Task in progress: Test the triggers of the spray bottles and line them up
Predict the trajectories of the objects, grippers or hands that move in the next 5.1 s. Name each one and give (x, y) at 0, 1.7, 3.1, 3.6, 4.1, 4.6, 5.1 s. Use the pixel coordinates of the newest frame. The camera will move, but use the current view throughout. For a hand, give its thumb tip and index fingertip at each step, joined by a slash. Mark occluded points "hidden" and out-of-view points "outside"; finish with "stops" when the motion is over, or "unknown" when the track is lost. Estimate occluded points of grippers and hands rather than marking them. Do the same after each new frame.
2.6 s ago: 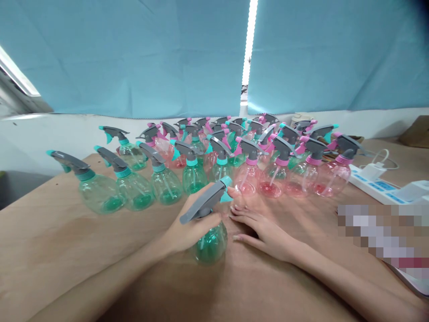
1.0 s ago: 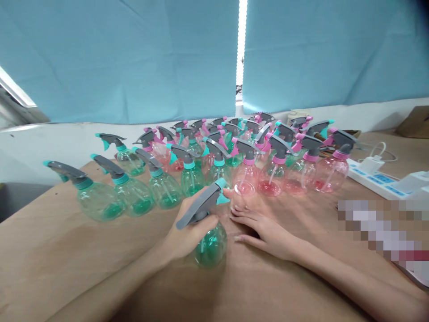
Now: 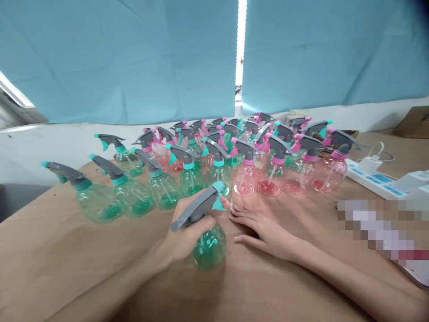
green spray bottle with grey head: (208, 240) (210, 239) (48, 236) (82, 212) (73, 210) (62, 208) (62, 208)
green spray bottle with grey head: (97, 199) (97, 199) (97, 199) (98, 210) (94, 244) (133, 270) (200, 251)
left hand: (214, 220)/(227, 206) (223, 216)/(228, 203) (19, 225)/(24, 222) (62, 200)/(61, 195) unknown
right hand: (237, 243)/(228, 218) (237, 243)/(229, 218) (58, 222)/(83, 188) (68, 215)/(87, 195) (30, 267)/(90, 221) (115, 276)/(130, 243) (178, 274)/(197, 223)

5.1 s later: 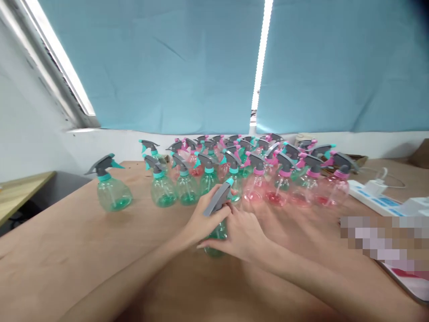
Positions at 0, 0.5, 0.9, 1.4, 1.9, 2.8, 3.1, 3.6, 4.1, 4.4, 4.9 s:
green spray bottle with grey head: (216, 233) (223, 223) (221, 225) (221, 226) (222, 224) stops
left hand: (226, 208)/(235, 193) (232, 202)/(243, 191) (230, 205)/(238, 199) (230, 205)/(234, 204) unknown
right hand: (201, 242)/(215, 212) (240, 235)/(234, 216) (249, 223)/(235, 214) stops

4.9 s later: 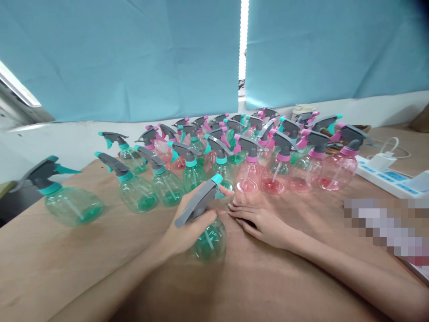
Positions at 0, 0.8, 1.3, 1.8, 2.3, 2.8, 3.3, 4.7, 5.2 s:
left hand: (217, 214)/(230, 191) (216, 213)/(225, 207) (214, 213)/(221, 209) (218, 213)/(228, 190) (217, 215)/(228, 191) (216, 213)/(229, 196) (215, 213)/(224, 204) (218, 211)/(231, 193) (219, 210)/(230, 191)

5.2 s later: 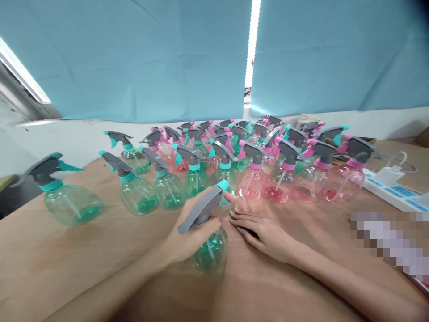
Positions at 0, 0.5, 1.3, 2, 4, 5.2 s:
green spray bottle with grey head: (210, 242) (210, 244) (209, 245) (208, 246) (81, 223) (58, 219)
green spray bottle with grey head: (137, 192) (137, 192) (137, 192) (137, 192) (117, 207) (102, 235)
left hand: (222, 218)/(235, 198) (221, 219)/(233, 203) (219, 217)/(227, 213) (219, 219)/(232, 207) (89, 211)/(92, 201) (91, 232)/(86, 202)
right hand: (241, 231)/(227, 223) (241, 231)/(227, 223) (241, 231)/(227, 223) (241, 231)/(227, 223) (119, 199)/(134, 177) (111, 239)/(130, 203)

